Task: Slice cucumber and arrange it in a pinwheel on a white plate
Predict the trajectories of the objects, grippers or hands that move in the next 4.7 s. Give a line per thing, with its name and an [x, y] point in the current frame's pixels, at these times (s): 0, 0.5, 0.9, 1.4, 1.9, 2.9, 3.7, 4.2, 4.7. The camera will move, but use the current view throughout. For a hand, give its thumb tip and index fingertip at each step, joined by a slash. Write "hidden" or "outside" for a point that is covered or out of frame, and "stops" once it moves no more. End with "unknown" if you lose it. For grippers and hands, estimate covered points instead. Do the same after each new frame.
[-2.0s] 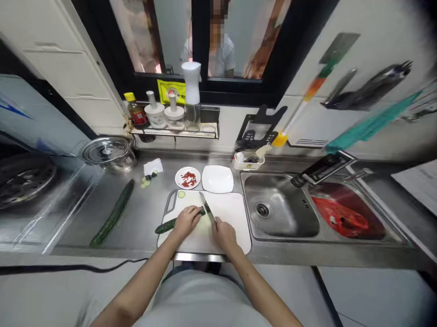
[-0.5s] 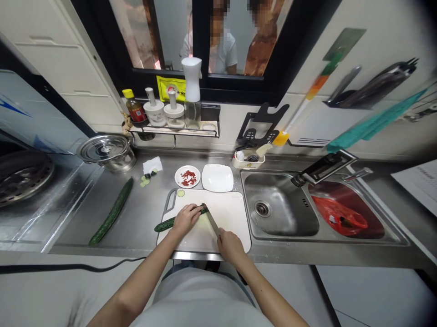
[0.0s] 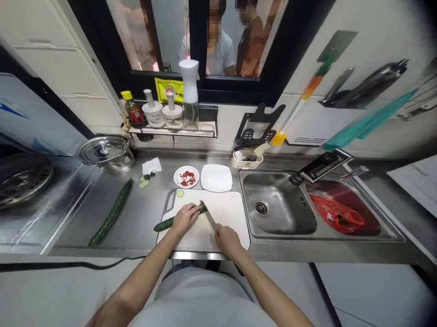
cleaver with black handle: [210, 219] [206, 213] [211, 221] [206, 212] [210, 219] [208, 216] [205, 212] [204, 211] [208, 219]
right hand: [219, 232]/[216, 230] [215, 224]/[213, 223] [221, 234]/[217, 233] [215, 224]/[212, 224] [220, 233]/[216, 231] [217, 229]/[214, 228] [213, 223]/[210, 222] [212, 222]/[209, 221] [217, 233]/[214, 231]

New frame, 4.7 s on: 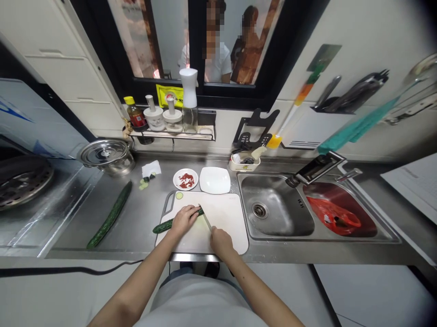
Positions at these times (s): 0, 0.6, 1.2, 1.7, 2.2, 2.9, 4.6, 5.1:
cleaver with black handle: [207, 221] [203, 212] [208, 223] [204, 213] [204, 214] [214, 225] [212, 224] [217, 212]
left hand: [197, 213]/[201, 208] [197, 213]/[201, 208] [197, 213]/[201, 208] [197, 213]/[201, 208] [197, 213]/[201, 209] [197, 213]/[200, 208] [148, 189]/[144, 186] [180, 206]/[181, 203]
right hand: [215, 234]/[213, 233] [209, 222]/[207, 222] [216, 237]/[214, 236] [211, 224]/[208, 223] [212, 226]/[209, 225] [225, 238]/[222, 237] [226, 235]/[222, 223] [224, 225]/[222, 225]

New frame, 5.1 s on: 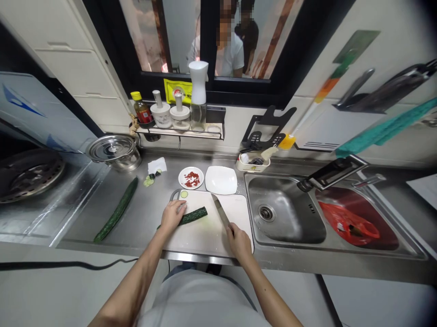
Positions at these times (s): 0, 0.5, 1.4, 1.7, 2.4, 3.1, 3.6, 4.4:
cleaver with black handle: [222, 214] [213, 215] [210, 214] [210, 216] [213, 222] [210, 217] [208, 214] [208, 214]
left hand: [185, 205]/[186, 203] [201, 215]/[204, 210] stops
right hand: [229, 228]/[227, 228] [220, 226]/[219, 227] [217, 226]/[216, 226] [218, 228]/[216, 228] [222, 236]/[219, 235] [219, 230]/[216, 229] [216, 226]/[214, 225] [216, 226]/[213, 226]

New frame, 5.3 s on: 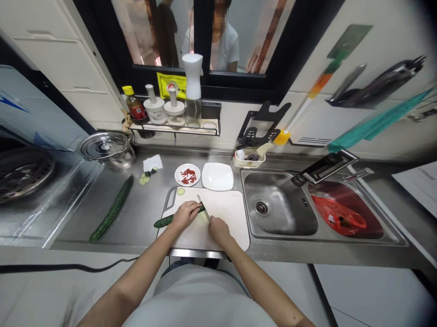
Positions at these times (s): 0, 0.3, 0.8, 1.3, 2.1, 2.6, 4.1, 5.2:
cleaver with black handle: [206, 212] [205, 211] [204, 207] [208, 215] [203, 204] [205, 209] [219, 221] [221, 220]
round cucumber slice: hidden hidden hidden hidden hidden hidden [214, 214] [182, 195]
left hand: [199, 209]/[203, 205] [199, 209]/[203, 205] [199, 209]/[203, 206] [199, 209]/[203, 206] [199, 209]/[204, 205] [199, 209]/[203, 207] [193, 204]/[196, 200] [185, 195]/[185, 193]
right hand: [213, 222]/[210, 222] [213, 222]/[210, 221] [211, 219]/[209, 218] [216, 227]/[213, 227] [209, 214]/[207, 214] [212, 220]/[209, 219] [235, 233]/[231, 219] [236, 232]/[233, 219]

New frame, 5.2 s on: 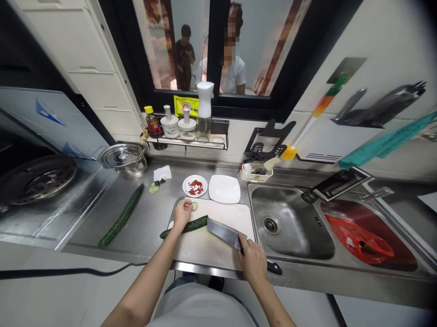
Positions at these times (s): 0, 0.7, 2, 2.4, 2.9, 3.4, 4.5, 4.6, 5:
cleaver with black handle: [227, 234] [228, 233] [212, 220] [212, 220] [213, 223] [217, 234] [214, 231] [214, 231] [212, 227]
left hand: [191, 206]/[192, 204] [187, 201]/[189, 201] [205, 221]/[208, 218] stops
right hand: [243, 249]/[239, 234] [243, 248]/[240, 234] [220, 231]/[218, 233] [219, 232]/[218, 233] [221, 237]/[218, 236] [225, 248]/[221, 247] [224, 246]/[220, 245] [224, 246]/[220, 245] [221, 241]/[217, 239]

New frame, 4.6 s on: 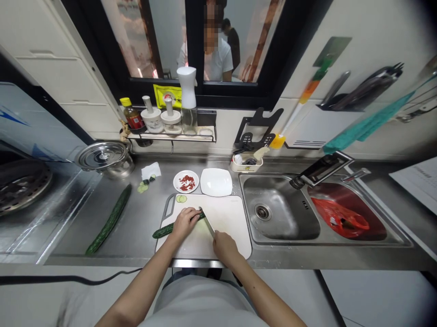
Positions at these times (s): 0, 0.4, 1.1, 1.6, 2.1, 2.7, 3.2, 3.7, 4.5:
cleaver with black handle: [208, 224] [206, 221] [207, 223] [204, 219] [204, 218] [206, 223] [205, 219] stops
right hand: [218, 238]/[214, 237] [216, 234]/[212, 232] [217, 237]/[213, 235] [213, 231]/[210, 230] [212, 231]/[209, 230] [216, 236]/[212, 236] [214, 232]/[210, 231] stops

